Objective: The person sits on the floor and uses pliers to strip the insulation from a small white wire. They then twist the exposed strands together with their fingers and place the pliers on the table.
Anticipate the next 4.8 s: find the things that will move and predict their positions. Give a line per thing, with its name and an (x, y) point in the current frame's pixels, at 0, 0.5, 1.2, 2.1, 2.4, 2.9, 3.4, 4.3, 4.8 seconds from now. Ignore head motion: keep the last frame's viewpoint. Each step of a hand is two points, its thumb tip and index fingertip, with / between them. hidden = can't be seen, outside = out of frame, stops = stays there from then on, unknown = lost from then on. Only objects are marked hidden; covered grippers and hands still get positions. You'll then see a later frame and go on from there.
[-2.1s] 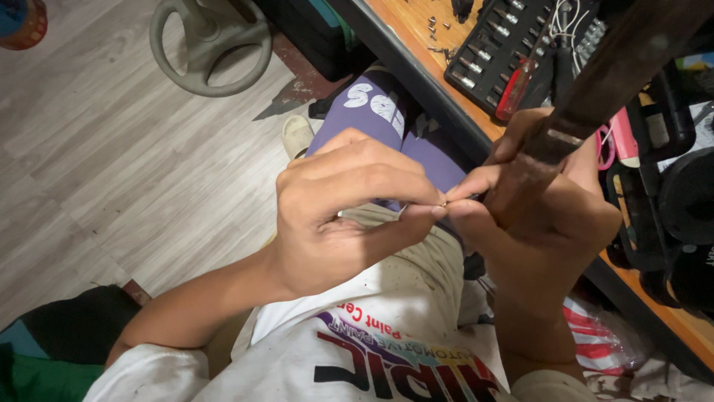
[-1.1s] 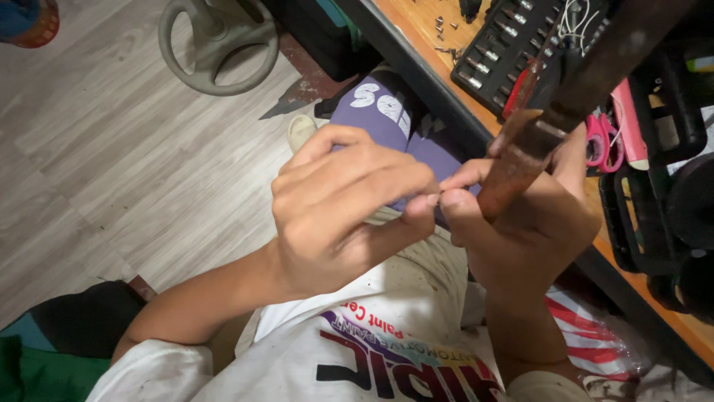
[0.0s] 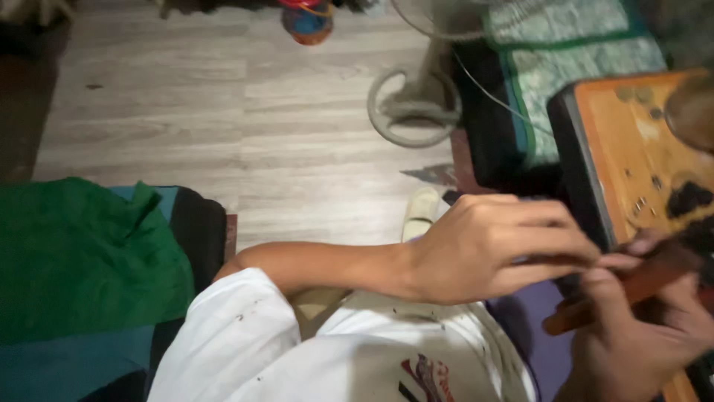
rusty pliers with orange handles: (667, 266) (619, 222) (623, 234) (625, 240) (621, 241) (613, 248) (621, 248) (613, 240) (605, 238)
small white wire with black tip: (583, 293) (539, 247) (530, 250) (531, 244) (531, 252) (524, 264) (534, 250) (533, 246) (525, 257)
left hand: (575, 273)/(580, 260) (535, 254)/(527, 240) (522, 249)/(520, 239) (527, 246)/(522, 230) (525, 253)/(524, 235) (527, 250)/(527, 245) (527, 242)/(534, 237) (522, 250)/(527, 229) (521, 263)/(546, 244)
right hand: (593, 266)/(604, 265) (540, 246)/(542, 246) (534, 242)/(545, 237) (528, 238)/(548, 232) (523, 241)/(544, 239) (524, 245)/(546, 242) (536, 237)/(554, 236) (532, 235)/(552, 235) (532, 243)/(548, 239)

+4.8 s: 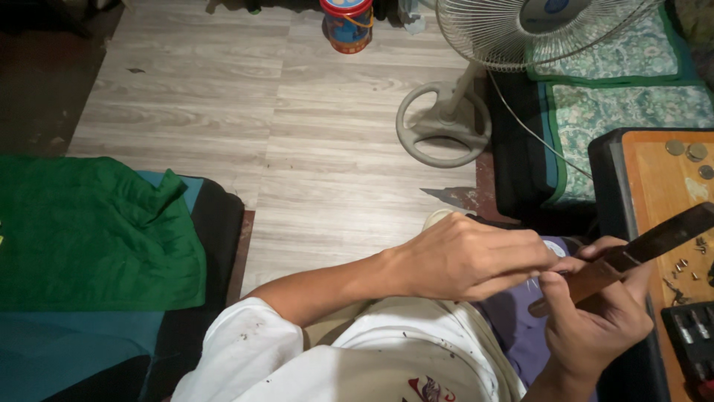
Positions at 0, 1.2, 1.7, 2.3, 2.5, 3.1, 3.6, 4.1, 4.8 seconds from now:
rusty pliers with orange handles: (614, 264) (638, 265) (635, 267) (626, 270) (627, 268) (580, 257) (553, 241) (552, 238) (602, 192)
small white wire with black tip: (535, 277) (547, 271) (548, 277) (543, 283) (541, 284) (497, 182) (478, 176) (485, 181) (513, 202)
left hand: (533, 282)/(559, 264) (534, 271)/(545, 268) (539, 276)/(538, 273) (537, 278)/(538, 286) (535, 276)/(543, 283) (483, 180)/(491, 175) (472, 180)/(475, 176) (481, 186)/(483, 178) (499, 206)/(508, 198)
right hand: (542, 265)/(558, 262) (557, 269)/(570, 267) (554, 266)/(564, 267) (550, 272)/(565, 267) (547, 270)/(563, 266) (539, 277)/(564, 264) (546, 272)/(569, 264) (547, 271)/(572, 265) (544, 222)/(555, 203)

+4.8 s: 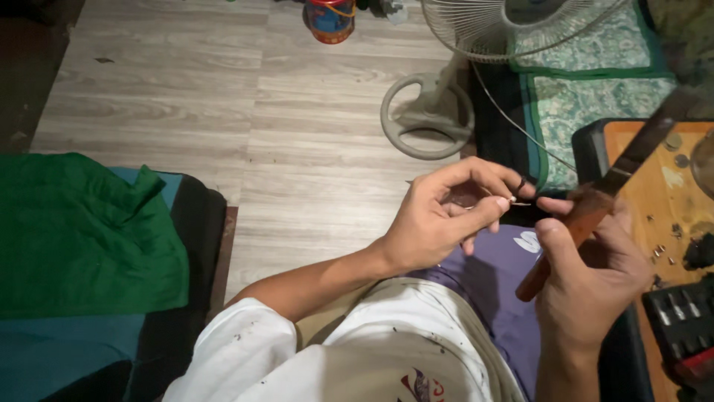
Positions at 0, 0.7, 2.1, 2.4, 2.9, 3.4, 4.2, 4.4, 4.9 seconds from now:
rusty pliers with orange handles: (602, 190) (603, 208) (557, 197) (581, 247) (574, 263) (574, 267) (559, 288) (550, 308) (595, 298)
small white wire with black tip: (512, 200) (521, 219) (489, 210) (482, 192) (496, 205) (498, 208) (494, 229) (491, 239) (487, 231)
left hand: (498, 204)/(507, 196) (514, 225)/(518, 221) (490, 205)/(492, 202) (478, 193)/(478, 192) (488, 204)/(490, 200) (491, 209)/(494, 205) (486, 223)/(497, 218) (488, 233)/(498, 229) (491, 214)/(494, 208)
right hand: (543, 220)/(554, 202) (541, 225)/(557, 217) (526, 235)/(552, 224) (569, 283)/(607, 269) (581, 290)/(613, 298) (578, 293)/(609, 298) (557, 330)/(574, 300) (562, 373)/(585, 362) (579, 344)/(608, 321)

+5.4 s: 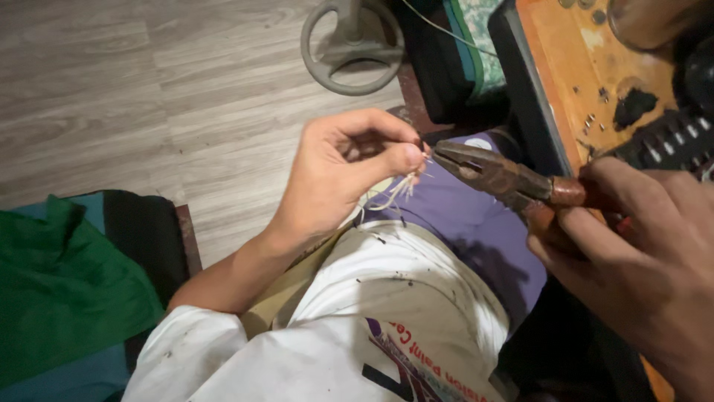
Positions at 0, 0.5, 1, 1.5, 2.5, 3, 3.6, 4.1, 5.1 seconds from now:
rusty pliers with orange handles: (537, 191) (550, 128) (524, 135) (514, 135) (535, 169) (545, 139) (521, 147) (546, 91) (504, 98)
small white wire with black tip: (413, 173) (460, 170) (465, 164) (466, 167) (424, 137) (384, 113) (400, 120) (438, 138) (453, 153)
left hand: (415, 155)/(417, 145) (456, 173)/(456, 169) (452, 172)/(451, 169) (455, 170)/(452, 168) (417, 131)/(421, 129) (378, 115)/(382, 105) (391, 121)/(394, 112) (429, 138)/(433, 130) (442, 152)/(444, 144)
right hand: (546, 234)/(571, 219) (504, 172)/(518, 163) (475, 169)/(483, 157) (466, 162)/(471, 161) (504, 194)/(540, 184) (541, 188)/(569, 154) (536, 186)/(563, 168) (491, 160)/(510, 123) (459, 145)/(462, 136)

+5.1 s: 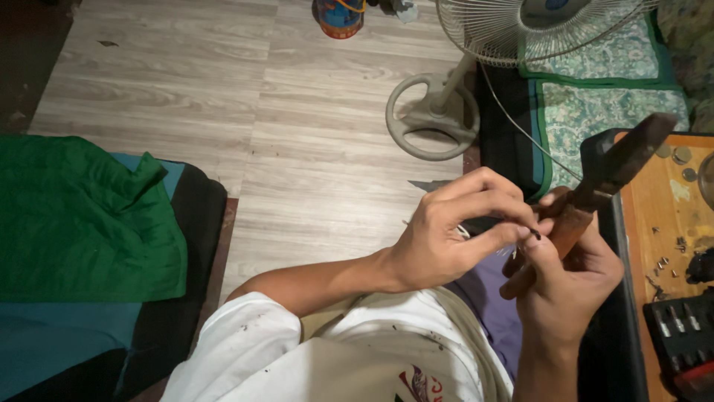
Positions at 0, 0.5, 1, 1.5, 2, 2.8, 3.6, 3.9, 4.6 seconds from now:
rusty pliers with orange handles: (581, 207) (580, 206) (583, 210) (583, 211) (583, 211) (579, 214) (580, 254) stops
small white wire with black tip: (527, 237) (523, 236) (524, 236) (525, 237) (524, 237) (522, 230) (485, 216) (488, 217) (480, 219)
left hand: (521, 233)/(526, 227) (519, 229)/(522, 225) (520, 230)/(522, 229) (519, 230)/(520, 230) (519, 230)/(525, 228) (518, 219)/(523, 217) (486, 202)/(486, 198) stops
right hand: (531, 232)/(534, 226) (532, 229)/(533, 226) (529, 230)/(536, 221) (531, 230)/(535, 227) (532, 234)/(538, 230) (528, 230)/(536, 223) (586, 292)/(620, 287) (590, 282)/(621, 290) (586, 288)/(616, 283)

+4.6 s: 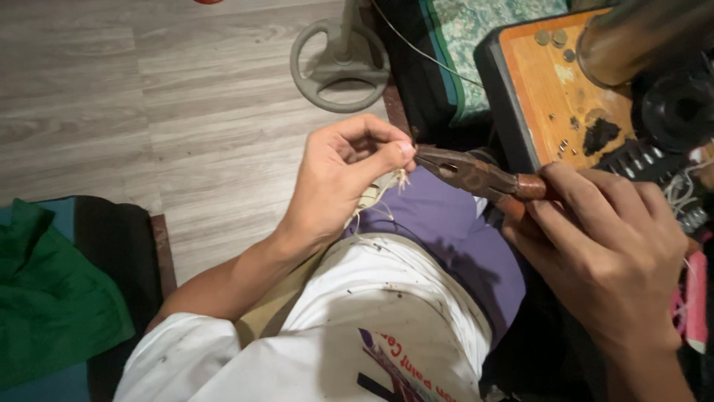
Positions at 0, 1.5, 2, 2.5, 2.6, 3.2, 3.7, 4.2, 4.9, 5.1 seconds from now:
rusty pliers with orange handles: (508, 186) (555, 182) (502, 175) (509, 169) (509, 169) (514, 167) (492, 198) (498, 211) stops
small white wire with black tip: (403, 170) (452, 198) (453, 213) (463, 209) (462, 209) (459, 200) (421, 160) (431, 167) stops
left hand: (403, 150)/(407, 146) (452, 191)/(458, 187) (455, 205)/(459, 201) (460, 210)/(468, 202) (458, 210)/(466, 202) (450, 202)/(463, 193) (416, 166)/(413, 146) (424, 173)/(427, 161) (431, 175)/(431, 162) (432, 175)/(432, 163)
right hand: (519, 215)/(543, 205) (514, 213)/(528, 196) (470, 208)/(476, 198) (477, 199)/(479, 194) (475, 199)/(479, 195) (478, 193)/(483, 192) (482, 219)/(502, 210) (493, 238)/(516, 223) stops

